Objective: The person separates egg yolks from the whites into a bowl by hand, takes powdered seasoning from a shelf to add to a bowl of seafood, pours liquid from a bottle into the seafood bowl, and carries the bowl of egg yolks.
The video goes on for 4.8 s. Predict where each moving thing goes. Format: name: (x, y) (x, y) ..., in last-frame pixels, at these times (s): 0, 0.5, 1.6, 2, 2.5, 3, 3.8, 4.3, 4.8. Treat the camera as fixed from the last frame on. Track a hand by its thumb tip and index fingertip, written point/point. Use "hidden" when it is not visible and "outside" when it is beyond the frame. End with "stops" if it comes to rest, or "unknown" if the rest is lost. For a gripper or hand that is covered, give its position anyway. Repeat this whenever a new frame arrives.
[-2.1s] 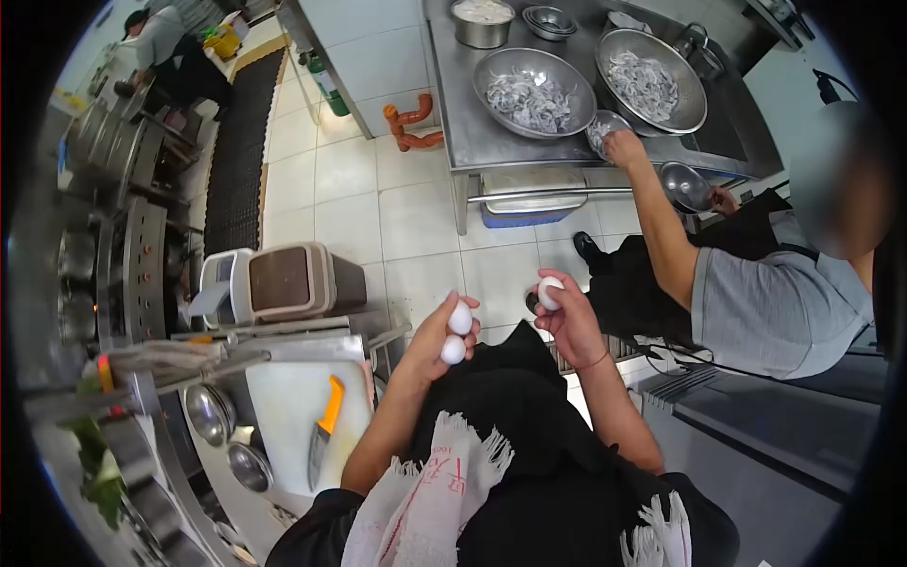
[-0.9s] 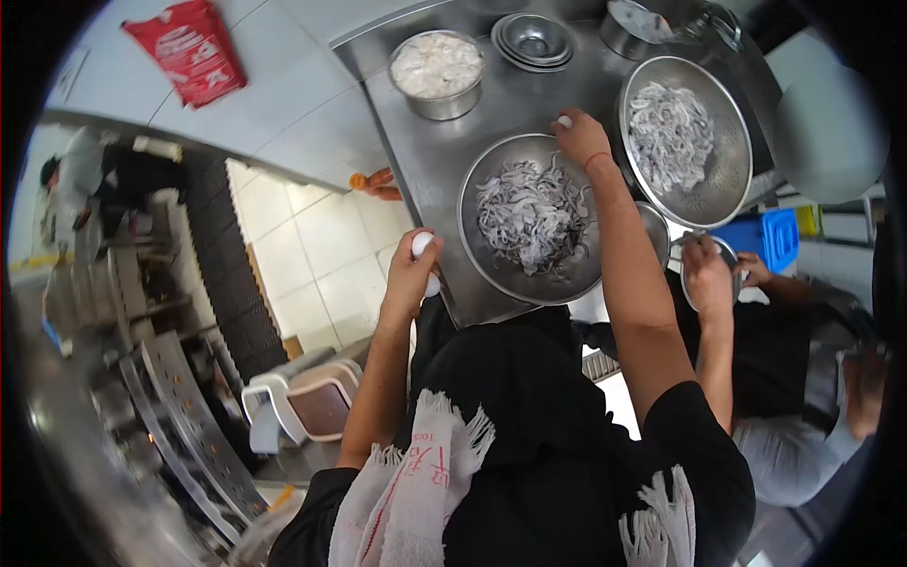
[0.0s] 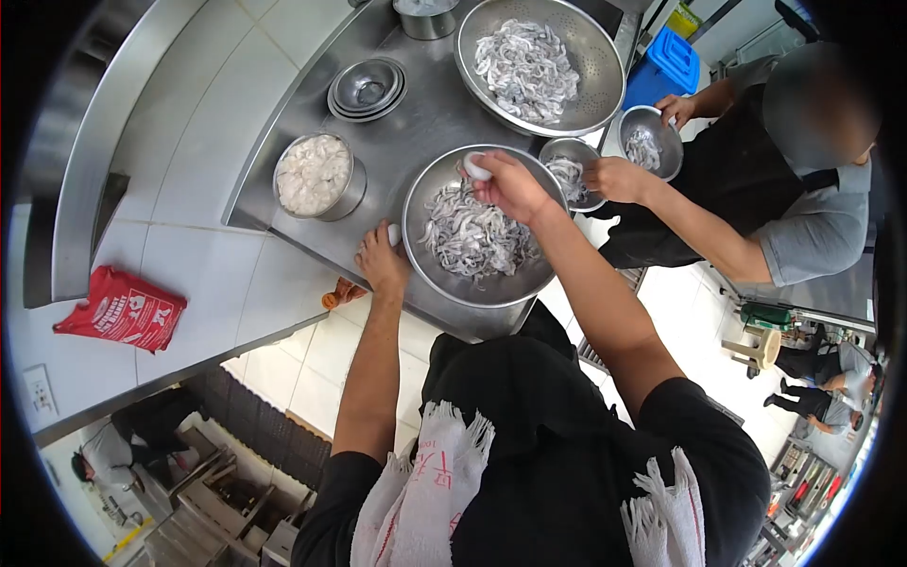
white egg / its shell: (478, 166) (489, 215) (471, 254) (489, 245) (489, 243) (486, 239) (482, 236) (462, 239) (471, 230)
left hand: (400, 246)/(383, 222) (402, 247)/(390, 224) (463, 266)/(466, 240) (485, 255)/(493, 236) (486, 253)/(492, 233) (486, 246)/(488, 229) (484, 242)/(486, 224) (462, 231)/(475, 229) (486, 232)/(476, 223)
right hand: (476, 156)/(468, 161) (498, 197)/(489, 207) (479, 259)/(474, 242) (491, 253)/(487, 237) (492, 252)/(490, 234) (490, 249)/(488, 231) (502, 241)/(487, 230) (515, 230)/(495, 226) (507, 218)/(490, 217)

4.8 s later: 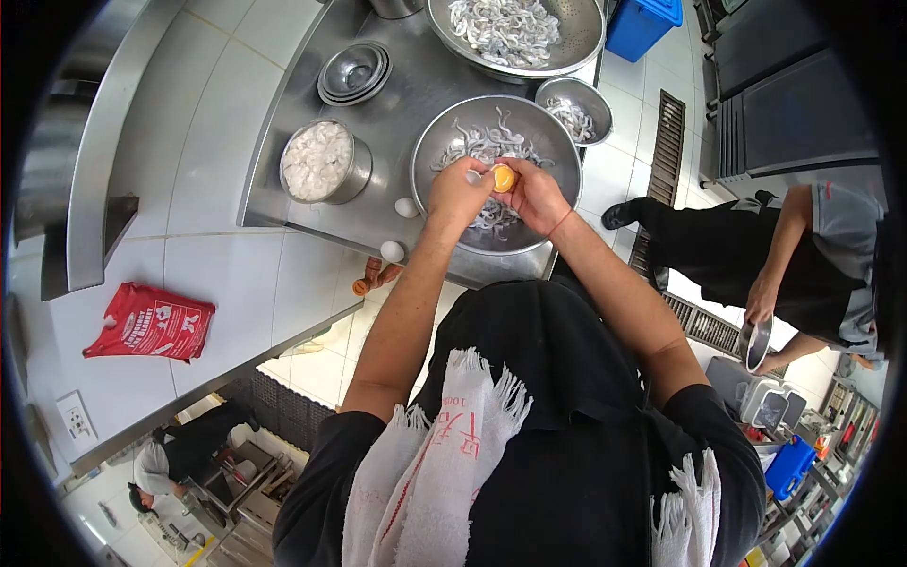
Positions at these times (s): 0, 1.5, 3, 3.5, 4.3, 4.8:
white egg / its shell: (479, 177) (491, 147) (411, 151) (369, 143) (307, 66) (301, 215)
yellow egg yolk: (502, 177) (502, 166) (502, 149) (483, 159) (495, 166) (418, 103)
left hand: (493, 176)/(483, 170) (481, 149)/(487, 129) (401, 153)/(395, 143) (361, 143)/(356, 136) (301, 68)/(298, 63) (292, 216)/(298, 206)
right hand: (513, 160)/(496, 162) (506, 143)/(491, 145) (510, 122)/(483, 125) (499, 138)/(476, 136) (524, 154)/(495, 143) (432, 78)/(412, 86)

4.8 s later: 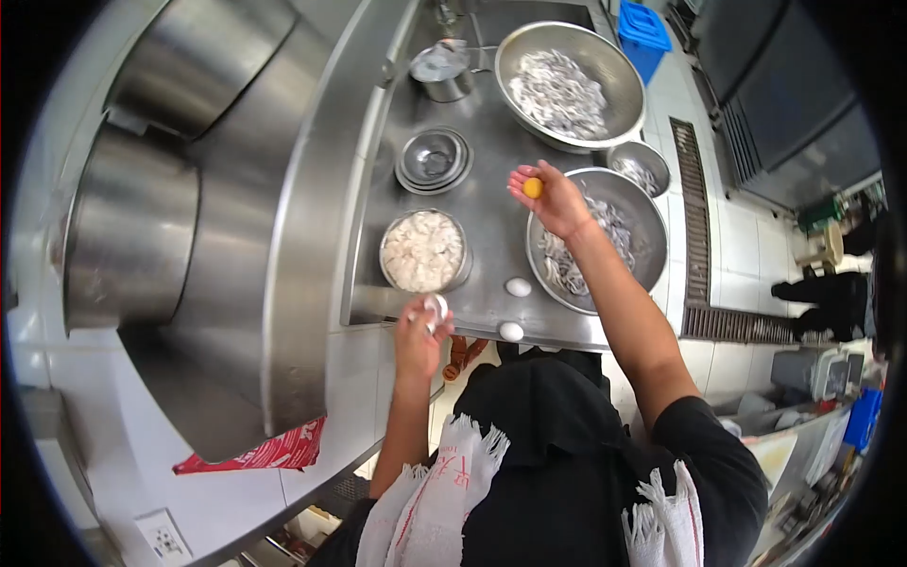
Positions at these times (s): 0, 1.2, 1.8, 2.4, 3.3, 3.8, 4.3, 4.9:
white egg / its shell: (435, 308) (604, 371) (635, 522) hidden hidden hidden hidden hidden
white egg / its shell: (519, 286) (519, 286) (519, 286) (519, 286) (567, 297) (670, 288) (679, 269) (599, 244)
yellow egg yolk: (533, 187) hidden hidden hidden (442, 167) stops
left hand: (427, 310)/(428, 299) (606, 368)/(615, 355) (625, 528)/(657, 522) (538, 385)/(538, 365) (570, 317)/(565, 287) (556, 294)/(555, 266) (578, 283)/(575, 257) (609, 263)/(612, 232)
right hand: (541, 162)/(522, 170) (658, 381)/(643, 375) (646, 524)/(648, 515) (630, 475)/(630, 475) (570, 305)/(570, 290) (665, 296)/(677, 279) (682, 271)/(698, 260) (618, 244)/(608, 237)

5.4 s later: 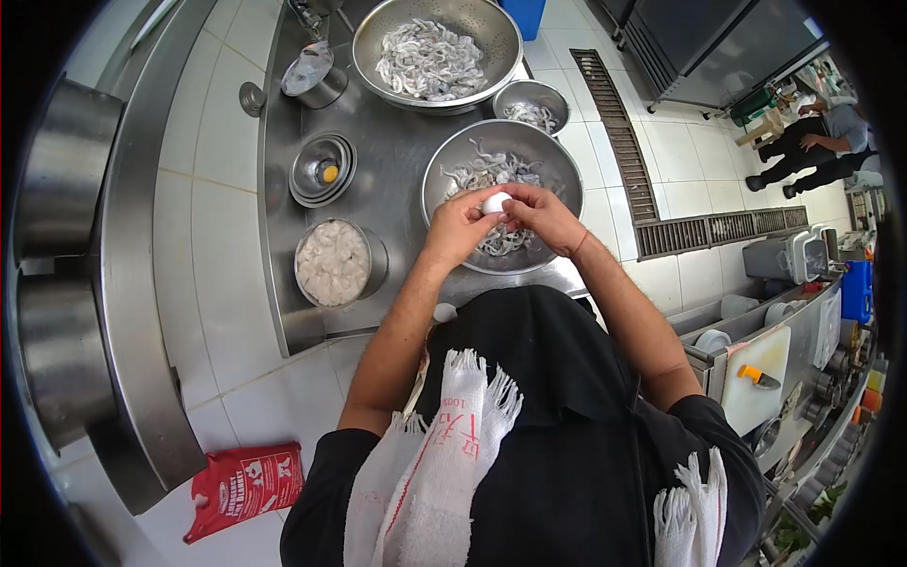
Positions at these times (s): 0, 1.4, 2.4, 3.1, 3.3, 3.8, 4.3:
white egg / its shell: (496, 204) (490, 206) (485, 195) (456, 197) (462, 198) (498, 197) (501, 189)
left hand: (501, 218)/(502, 188) (498, 219)/(500, 194) (493, 203)/(493, 184) (460, 186)/(462, 182) (487, 193)/(484, 194) (506, 203)/(501, 197) (509, 193)/(504, 189)
right hand: (506, 203)/(493, 194) (505, 207)/(489, 199) (512, 204)/(495, 192) (515, 199)/(499, 187) (515, 204)/(497, 189) (513, 206)/(500, 189) (528, 185)/(509, 188)

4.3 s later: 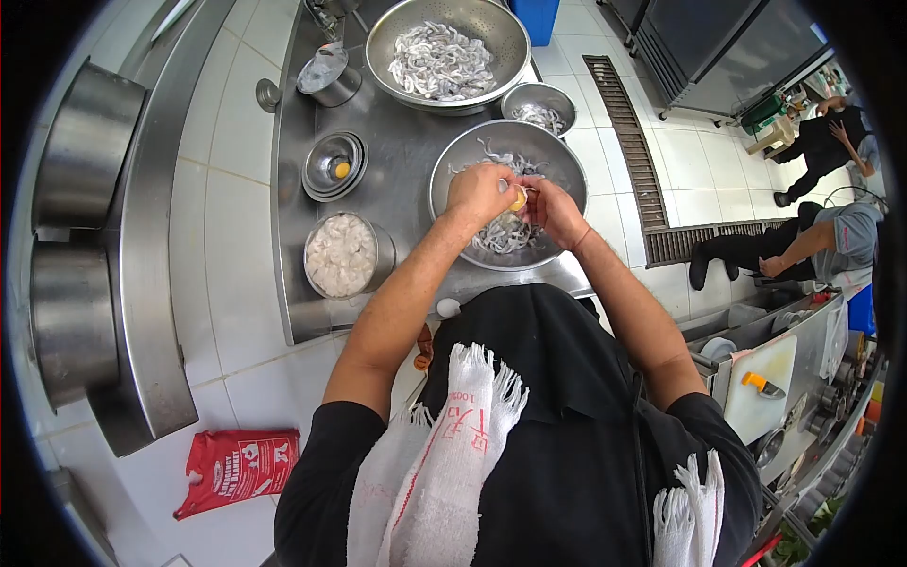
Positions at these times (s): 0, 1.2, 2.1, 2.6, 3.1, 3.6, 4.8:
white egg / its shell: (507, 187) (515, 142) (494, 113) (460, 125) (413, 145) (313, 151) (336, 146)
yellow egg yolk: (517, 198) (526, 175) (521, 164) (510, 175) (496, 179) (499, 204) (511, 180)
left hand: (513, 190)/(508, 185) (503, 146)/(506, 132) (480, 116)/(477, 103) (449, 129)/(442, 118) (400, 146)/(391, 139) (307, 154)/(302, 153) (331, 140)/(334, 138)
right hand: (531, 182)/(513, 185) (540, 148)/(525, 160) (537, 132)/(507, 143) (535, 140)/(505, 150) (517, 149)/(487, 160) (513, 181)/(492, 184) (523, 164)/(508, 165)

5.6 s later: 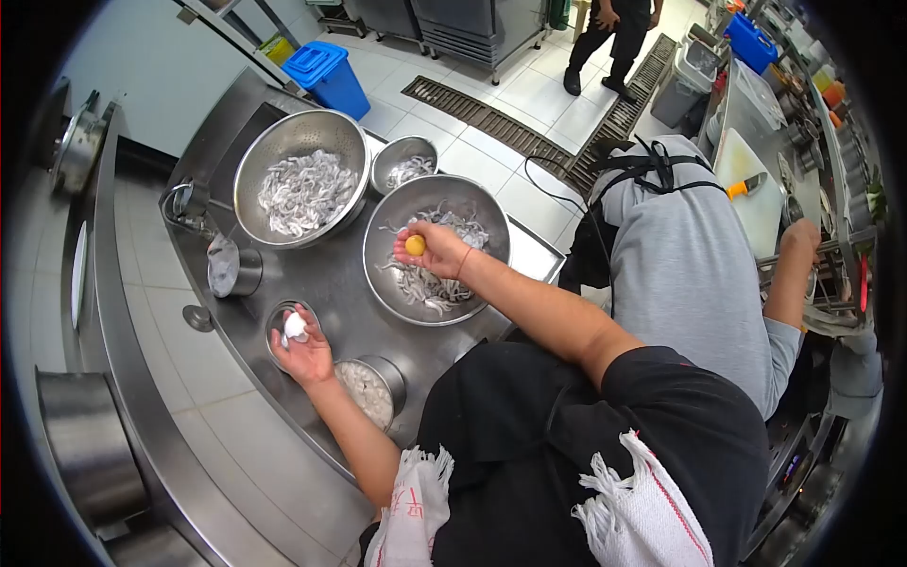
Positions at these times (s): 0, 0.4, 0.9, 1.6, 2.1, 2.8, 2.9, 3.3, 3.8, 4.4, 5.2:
white egg / its shell: (295, 326) (356, 330) (371, 337) (375, 339) (374, 339) (402, 326) (414, 327) (561, 325) (690, 354) hidden hidden
yellow egg yolk: (415, 245) (403, 260) (398, 268) (395, 287) (404, 282) (470, 285) (491, 281) (662, 289) (741, 382) (729, 367) (573, 297)
left hand: (275, 330)/(287, 312) (349, 312)/(352, 310) (367, 315)/(363, 316) (368, 317)/(365, 322) (362, 323)/(364, 315) (397, 328)/(397, 309) (411, 327)/(412, 310) (563, 320)/(564, 309) (698, 348)/(692, 349) (671, 343)/(661, 334) (523, 374)/(500, 342)
right hand: (409, 227)/(402, 236) (394, 242)/(389, 252) (388, 253)/(382, 263) (383, 271)/(378, 283) (393, 264)/(388, 275) (459, 267)/(454, 277) (484, 261)/(477, 271) (668, 273)/(659, 278) (748, 376)/(743, 373) (739, 360)/(732, 357) (574, 278)/(563, 287)

